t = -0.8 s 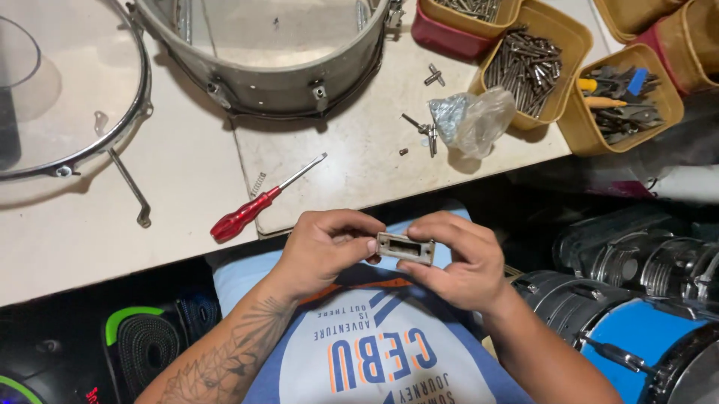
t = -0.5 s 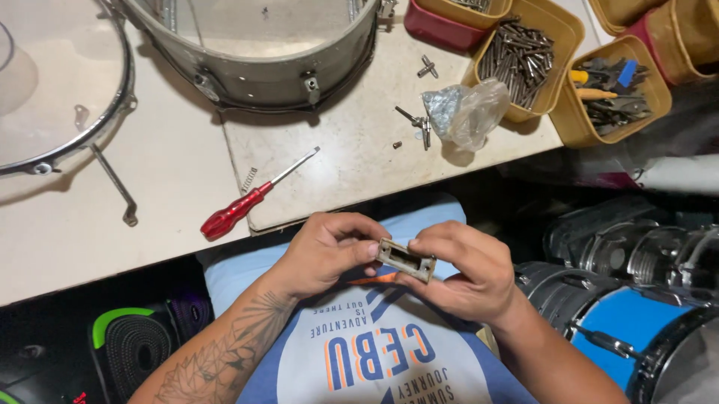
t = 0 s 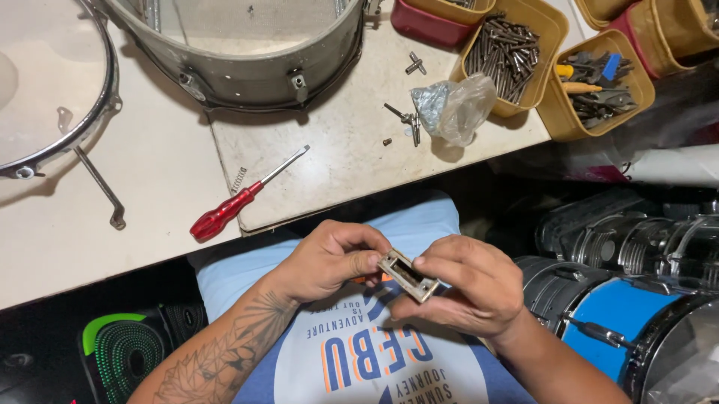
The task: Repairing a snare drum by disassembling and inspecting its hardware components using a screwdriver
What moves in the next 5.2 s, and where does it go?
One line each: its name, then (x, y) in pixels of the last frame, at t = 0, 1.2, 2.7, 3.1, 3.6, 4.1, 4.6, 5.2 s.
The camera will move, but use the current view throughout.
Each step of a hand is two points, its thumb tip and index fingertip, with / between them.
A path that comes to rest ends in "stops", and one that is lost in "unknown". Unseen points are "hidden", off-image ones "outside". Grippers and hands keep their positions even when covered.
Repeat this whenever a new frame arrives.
rectangular metal drum lug casing: (409, 276) (415, 246) (401, 254) (407, 256) (437, 266) (445, 263) (449, 262) (453, 262)
left hand: (380, 262)/(389, 260) (347, 213)/(359, 195) (384, 236)/(393, 237) (389, 237)/(395, 239) (422, 246)/(430, 253) (428, 245)/(435, 249) (431, 243)/(438, 249) (436, 241)/(440, 245)
right hand: (395, 316)/(417, 264) (404, 252)/(423, 233) (387, 269)/(413, 240) (397, 278)/(423, 244) (414, 293)/(452, 267) (423, 286)/(465, 258) (427, 286)/(473, 257) (435, 289)/(477, 263)

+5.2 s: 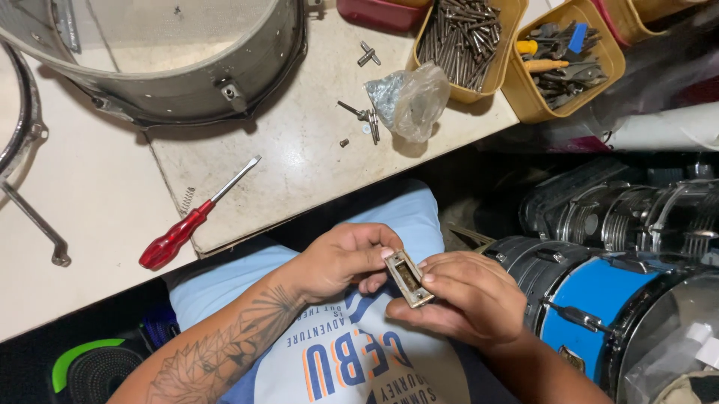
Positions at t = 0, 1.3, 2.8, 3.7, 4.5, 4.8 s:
rectangular metal drum lug casing: (409, 278) (435, 207) (563, 229) (567, 241) (566, 268) (573, 265)
left hand: (393, 255)/(399, 258) (361, 198)/(366, 189) (510, 49)/(515, 18) (545, 78)/(558, 62) (596, 81)/(588, 83) (591, 85)/(586, 80)
right hand: (389, 311)/(428, 284) (431, 218)/(431, 194) (564, 234)/(563, 220) (566, 246)/(566, 231) (565, 270)/(564, 257) (573, 267)/(567, 255)

